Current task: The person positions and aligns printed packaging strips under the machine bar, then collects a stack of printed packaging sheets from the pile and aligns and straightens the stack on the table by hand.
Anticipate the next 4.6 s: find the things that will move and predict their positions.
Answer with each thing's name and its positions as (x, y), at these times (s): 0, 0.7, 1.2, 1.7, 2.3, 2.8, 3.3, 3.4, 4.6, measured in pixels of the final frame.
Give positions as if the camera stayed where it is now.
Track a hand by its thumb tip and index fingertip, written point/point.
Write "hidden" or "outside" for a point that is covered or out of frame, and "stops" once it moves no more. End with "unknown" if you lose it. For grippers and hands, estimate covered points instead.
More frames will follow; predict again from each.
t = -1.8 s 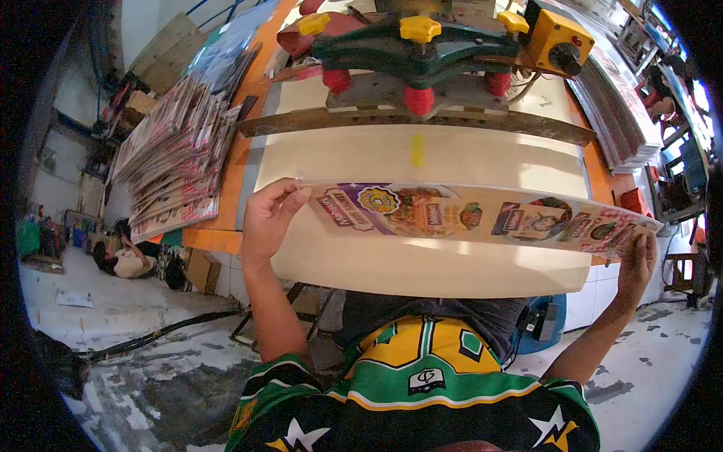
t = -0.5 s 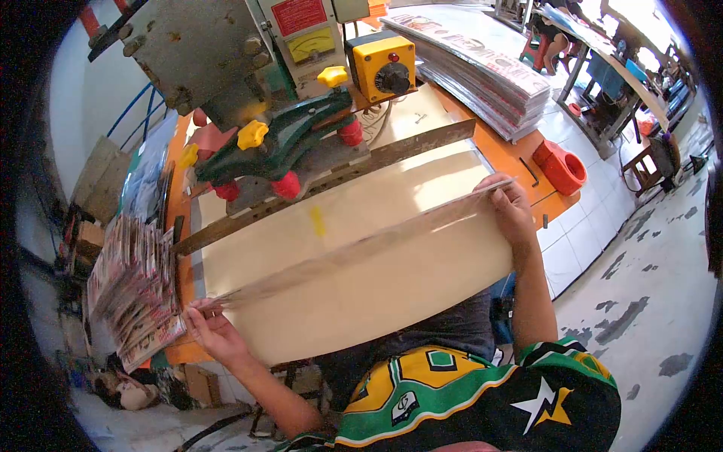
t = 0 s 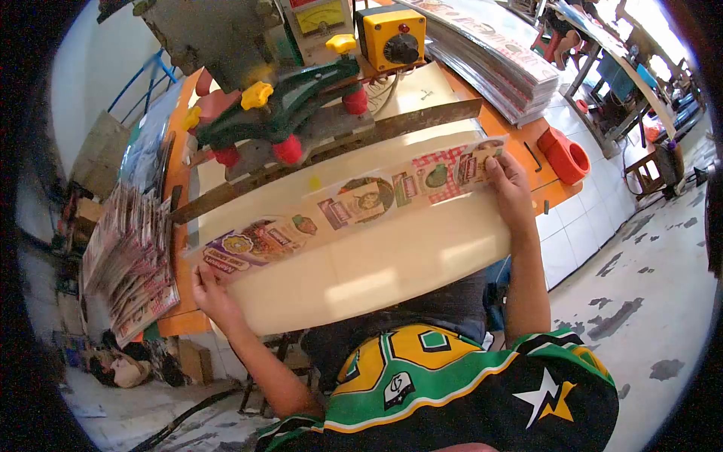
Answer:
printed packaging strip in clear sleeve: (345, 208) (353, 215) (338, 220) (327, 221) (338, 218) (354, 218) (369, 212) (370, 212) (347, 222)
left hand: (199, 265)/(206, 262) (202, 261)/(208, 261) (207, 261)/(202, 254) (207, 260)/(198, 252) (208, 258)/(196, 248) (223, 251)/(216, 241) (225, 248)/(216, 238) (224, 249)/(216, 239) (211, 257)/(207, 246)
right hand: (491, 159)/(478, 154) (500, 157)/(483, 153) (497, 156)/(484, 150) (494, 153)/(485, 141) (492, 156)/(487, 139) (497, 161)/(485, 138) (499, 160)/(485, 142) stops

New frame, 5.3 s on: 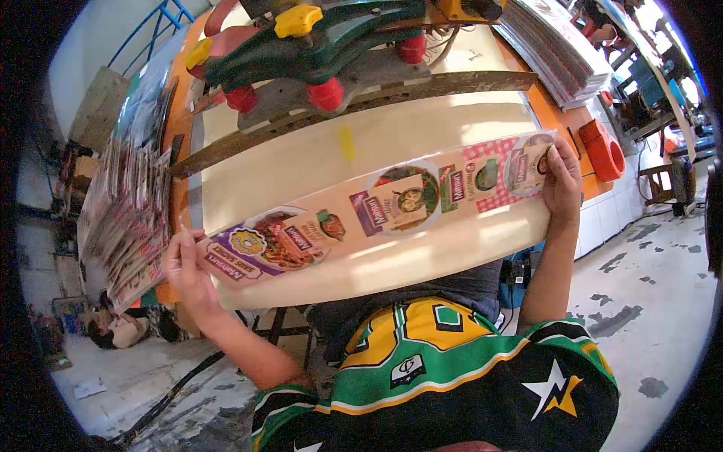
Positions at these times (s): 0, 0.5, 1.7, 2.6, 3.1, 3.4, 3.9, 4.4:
printed packaging strip in clear sleeve: (378, 208) (351, 298) (428, 179) (259, 207) (114, 279) (42, 232) (94, 201) (96, 196)
left hand: (185, 238)/(195, 237) (137, 289)/(145, 281) (159, 310)/(165, 306) (235, 304)/(252, 253) (135, 312)/(124, 296) (46, 260)/(50, 254) (86, 224)/(93, 236) (87, 217)/(95, 231)
right hand: (552, 150)/(539, 137) (503, 287)/(473, 272) (587, 178)/(578, 169) (494, 167)/(473, 153) (410, 216)/(389, 216) (398, 226)/(382, 225) stops

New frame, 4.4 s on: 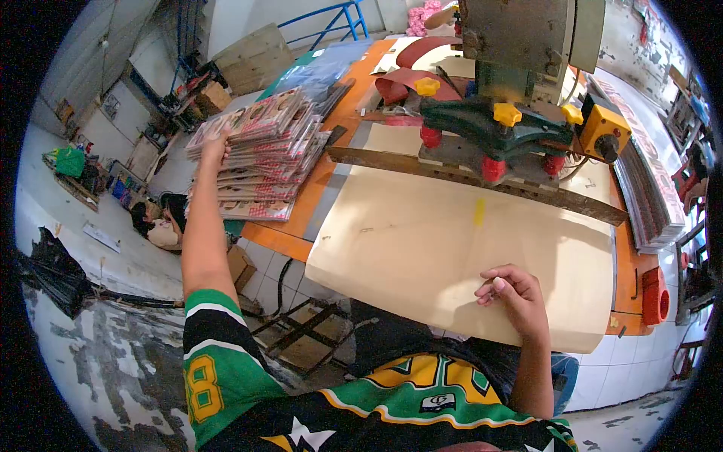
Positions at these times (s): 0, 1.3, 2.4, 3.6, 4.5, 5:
left hand: (228, 128)/(226, 143) (229, 126)/(217, 140) (227, 126)/(224, 137) (238, 129)/(247, 127) (235, 130)/(241, 143) (236, 136)/(249, 143)
right hand: (498, 279)/(486, 277) (495, 280)/(484, 276) (495, 280)/(484, 277) (495, 285)/(484, 281) (460, 297)/(450, 295) (308, 148)/(314, 142)

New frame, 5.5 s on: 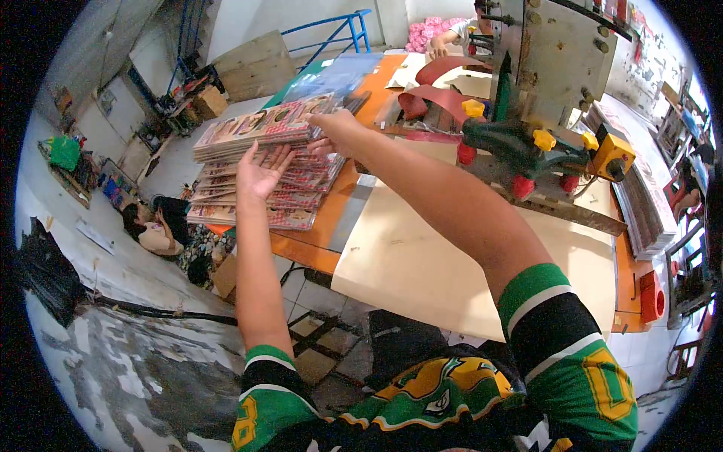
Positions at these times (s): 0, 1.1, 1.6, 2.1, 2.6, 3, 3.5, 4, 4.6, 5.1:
stack of printed packaging strips: (265, 129) (280, 136) (298, 158) (362, 215) (492, 249) (515, 243) (515, 254) (537, 251) (543, 260) (547, 268)
left hand: (257, 141)/(270, 148) (241, 146)/(256, 152) (256, 168)/(262, 168) (232, 204)/(247, 199) (329, 231)/(333, 225) (356, 233)/(356, 223) (363, 254)/(353, 233) (389, 249)/(373, 201) (403, 268)/(380, 206) (381, 223)/(375, 200)
right hand: (305, 116)/(315, 122) (328, 138)/(335, 150) (364, 164)/(356, 172) (478, 246)/(463, 229) (600, 282)/(589, 262) (617, 276)/(612, 258) (617, 290)/(625, 263) (633, 292)/(629, 252) (637, 281)/(635, 255) (641, 275)/(637, 250)

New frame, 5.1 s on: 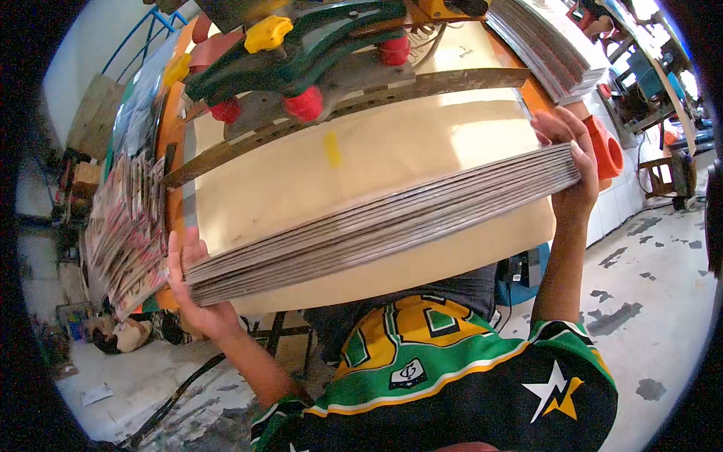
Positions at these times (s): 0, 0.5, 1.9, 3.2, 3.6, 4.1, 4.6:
stack of printed packaging strips: (384, 221) (374, 213) (384, 198) (355, 149) (359, 151) (339, 157) (327, 161)
left hand: (170, 281)/(172, 237) (183, 261)/(175, 226) (216, 255)/(212, 250) (172, 225)/(186, 194) (166, 230)/(174, 185) (178, 219)/(197, 210) (185, 215)/(196, 204)
right hand: (581, 149)/(560, 107) (570, 136)/(550, 105) (523, 180)/(532, 139) (503, 139)/(504, 106) (523, 132)/(519, 83) (519, 129)/(511, 111) (507, 131)/(506, 126)

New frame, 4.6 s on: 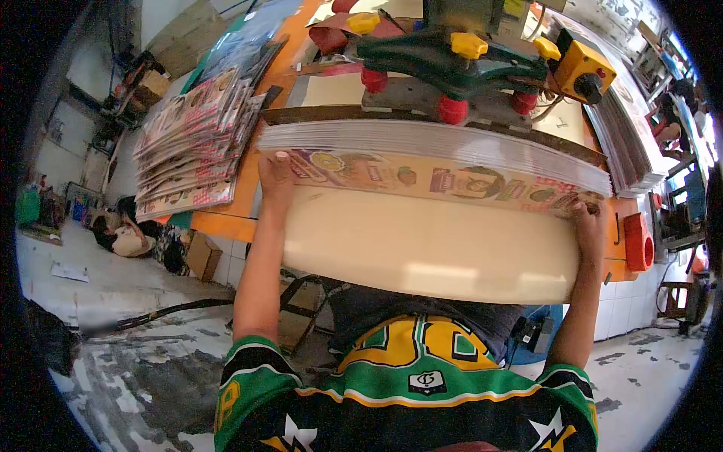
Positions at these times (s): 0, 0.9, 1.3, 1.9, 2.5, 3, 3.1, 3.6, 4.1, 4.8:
left hand: (279, 151)/(288, 148) (276, 148)/(296, 144) (273, 147)/(293, 128) (251, 145)/(271, 124) (210, 135)/(191, 116) (221, 134)/(208, 97) (219, 133)/(207, 95) (222, 130)/(211, 94) (212, 129)/(204, 105) (220, 128)/(220, 101)
right hand: (577, 200)/(576, 196) (589, 202)/(586, 181) (589, 202)/(583, 181) (597, 197)/(595, 166) (619, 227)/(613, 194) stops

